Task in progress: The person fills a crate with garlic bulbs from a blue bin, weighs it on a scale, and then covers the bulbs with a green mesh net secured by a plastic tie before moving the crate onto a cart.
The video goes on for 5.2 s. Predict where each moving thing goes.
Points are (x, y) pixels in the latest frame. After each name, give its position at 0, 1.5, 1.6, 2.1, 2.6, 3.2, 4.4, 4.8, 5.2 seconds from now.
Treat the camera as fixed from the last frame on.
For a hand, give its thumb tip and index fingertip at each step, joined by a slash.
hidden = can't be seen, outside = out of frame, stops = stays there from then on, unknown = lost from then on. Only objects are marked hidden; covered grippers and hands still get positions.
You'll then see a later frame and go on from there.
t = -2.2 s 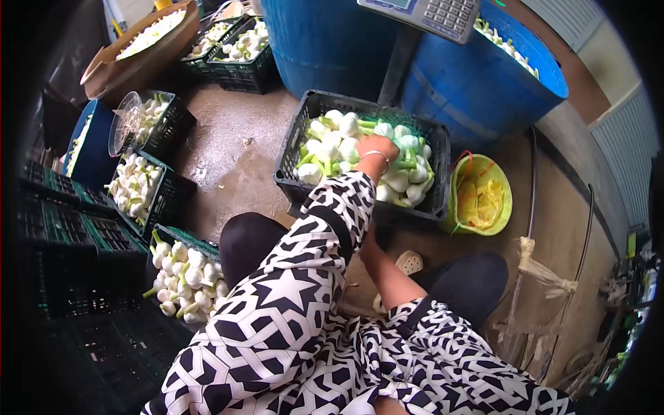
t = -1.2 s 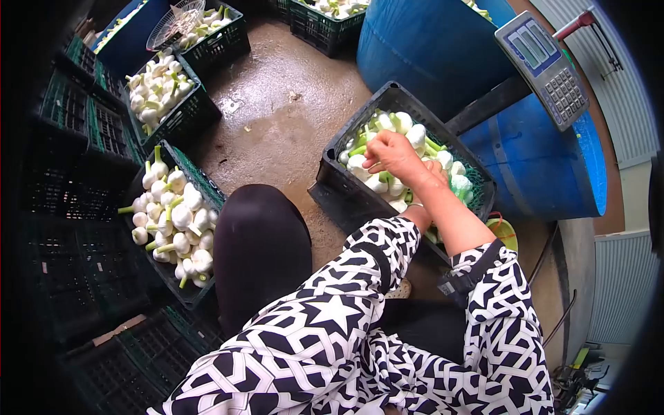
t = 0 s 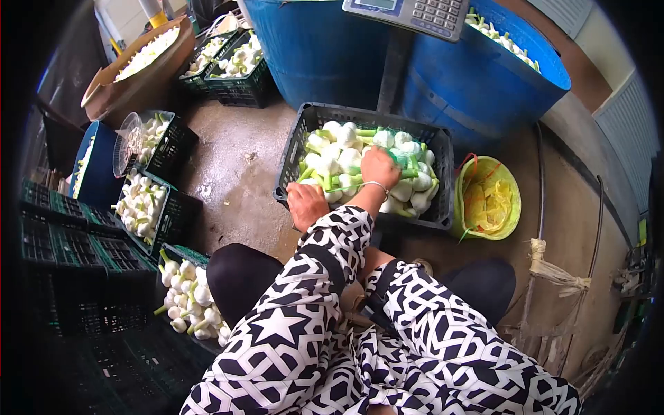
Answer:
green mesh net: (403, 159) (377, 161) (379, 162) (372, 156) (376, 171) (371, 170) (372, 176) stops
green plastic tie: hidden (419, 116) (413, 111) (389, 148) (386, 163) (379, 167) (396, 159) (385, 169) (376, 167)
left hand: (387, 162)/(385, 160) (386, 156)/(384, 151) (386, 159)/(385, 154) (380, 159)/(384, 156) (387, 179)/(369, 148) (378, 176)/(373, 154) (373, 177)/(371, 170) stops
right hand: (289, 207)/(288, 200) (424, 106)/(420, 114) (416, 105)/(411, 111) (388, 172)/(390, 138) (387, 155)/(386, 159) (382, 159)/(382, 161) (402, 134)/(396, 137) (382, 155)/(381, 159) (371, 158)/(370, 160)

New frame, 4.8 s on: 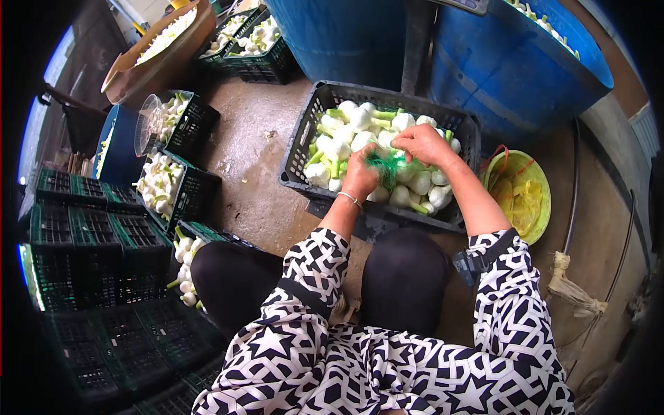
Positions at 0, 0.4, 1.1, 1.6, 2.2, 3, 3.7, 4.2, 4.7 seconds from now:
green plastic tie: (399, 158) (389, 154) (394, 149) (411, 141) (406, 138) stops
left hand: (386, 164)/(386, 160) (386, 162)/(385, 159) (387, 165)/(385, 155) (387, 166)/(386, 159) (363, 158)/(373, 127) (309, 167)/(304, 163) (314, 152)/(307, 147) (313, 149)/(313, 149) (245, 170)/(243, 180)
right hand: (397, 143)/(396, 146) (383, 145)/(383, 147) (391, 130)/(391, 131) (425, 107)/(423, 109) (425, 109)/(425, 102) (324, 141)/(326, 139) (316, 141)/(323, 144) (317, 140)/(324, 145) (353, 107)/(354, 113)

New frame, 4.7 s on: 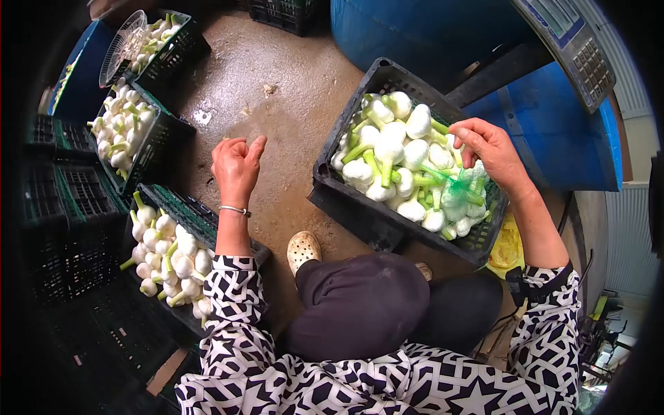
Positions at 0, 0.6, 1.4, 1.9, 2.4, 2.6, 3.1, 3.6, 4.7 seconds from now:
black crate of garlic: (412, 164) (412, 164) (423, 166) (397, 173) (392, 171) (446, 222) (560, 327) (543, 372) (536, 369)
left hand: (259, 143)/(253, 155) (404, 143)/(405, 104) (412, 157)/(416, 121) (359, 104)/(338, 110) (352, 85)/(326, 99) (461, 96)/(439, 112) (631, 267)/(622, 274) (587, 337)/(583, 334) (442, 260)/(422, 260)
right hand: (461, 132)/(453, 134) (499, 217)/(501, 214) (500, 204)/(496, 208) (489, 209)/(490, 215) (497, 226)/(496, 228) (527, 286)/(525, 290) (556, 390)/(555, 389) outside outside

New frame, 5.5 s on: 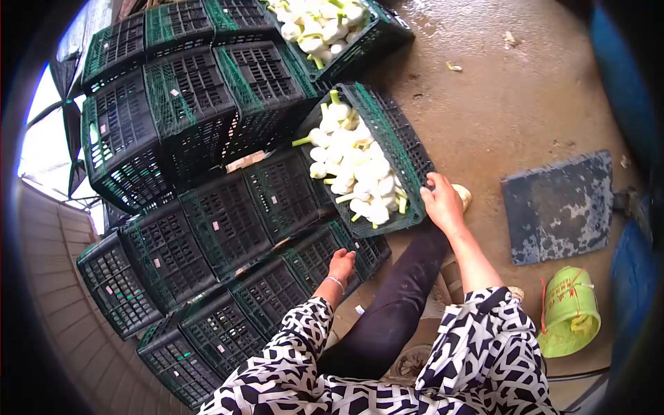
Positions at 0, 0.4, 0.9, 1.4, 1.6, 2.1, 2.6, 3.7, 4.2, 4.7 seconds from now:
dark green crate of garlic: (365, 161) (360, 163) (364, 157) (457, 167) (524, 205) (576, 244) (577, 236) stops
garlic bulb with short stalk: hidden hidden hidden hidden hidden hidden hidden (607, 289) (580, 346) (575, 350)
left hand: (353, 251)/(347, 249) (330, 196)/(327, 192) (323, 194)/(322, 195) (407, 134)/(412, 131) (589, 187)/(584, 170) (625, 254)/(643, 241) (525, 231)/(541, 196) (544, 283)/(570, 296) (557, 306)/(574, 306) (591, 291)/(593, 286)
right hand: (423, 190)/(430, 178) (375, 143)/(383, 138) (402, 148)/(410, 146) (503, 252)/(504, 260) (505, 279)/(507, 274) (527, 283)/(518, 267) (560, 344)/(565, 336) (599, 294)/(617, 287) (570, 346)/(586, 338) (569, 352)/(581, 344)

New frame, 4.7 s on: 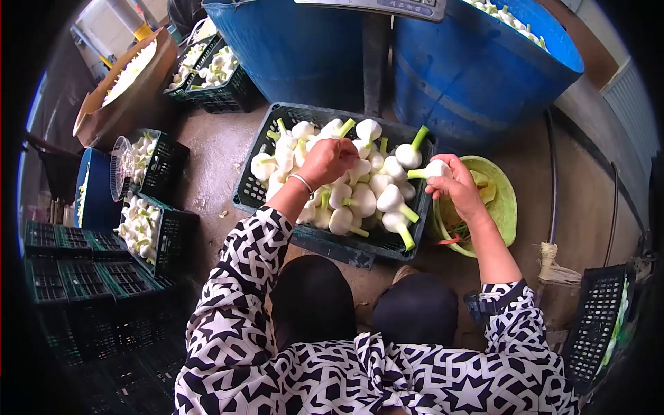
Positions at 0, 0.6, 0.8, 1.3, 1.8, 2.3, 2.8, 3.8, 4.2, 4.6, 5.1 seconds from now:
garlic bulb with short stalk: (437, 171) (415, 166) hidden hidden hidden hidden hidden hidden hidden hidden hidden
garlic bulb with green stalk: hidden hidden hidden hidden hidden (397, 179) (451, 183) hidden hidden hidden hidden
large garlic bulb with green stalk: (408, 156) (408, 156) (408, 156) (408, 156) (408, 156) (408, 156) (408, 156) (408, 153) (381, 112) (386, 137) (375, 147)
left hand: (355, 160)/(354, 158) (243, 185)/(252, 201) (233, 228)/(230, 216) (311, 207)/(310, 174) (322, 195)/(324, 185) (259, 198)/(261, 197) (291, 191)/(286, 168) (338, 163)/(344, 143) (352, 178)/(366, 160) (333, 160)/(343, 125) (333, 146)/(335, 123)
right hand: (432, 181)/(432, 164) (406, 171)/(402, 164) (356, 170)/(356, 160) (409, 163)/(410, 156) (409, 175)/(410, 166) (407, 192)/(414, 177) (462, 152)/(442, 163) (429, 145)/(426, 141) (397, 131)/(397, 127) (401, 148)/(403, 145) (379, 147)/(372, 144)

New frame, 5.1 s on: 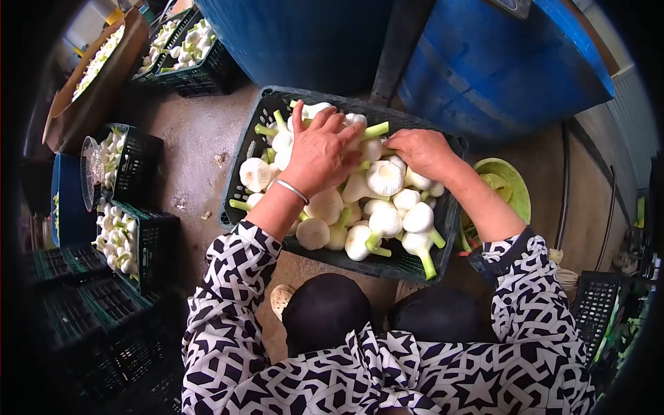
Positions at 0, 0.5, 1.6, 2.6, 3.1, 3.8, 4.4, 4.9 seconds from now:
small white garlic bulb: hidden hidden hidden hidden hidden (326, 163) (417, 109) (394, 140)
left hand: (351, 151)/(354, 120) (326, 163)/(335, 151) (413, 256)/(431, 241) (435, 246)/(445, 212) (352, 204)/(341, 187) (388, 213)/(382, 195) (390, 191)/(394, 167) (349, 184)/(357, 148)
right hand: (403, 151)/(393, 145) (396, 188)/(401, 158) (477, 187)/(478, 189) (465, 244)/(460, 227) (392, 194)/(396, 169) (329, 171)/(338, 156) (411, 116)/(434, 121) (398, 135)/(416, 143)

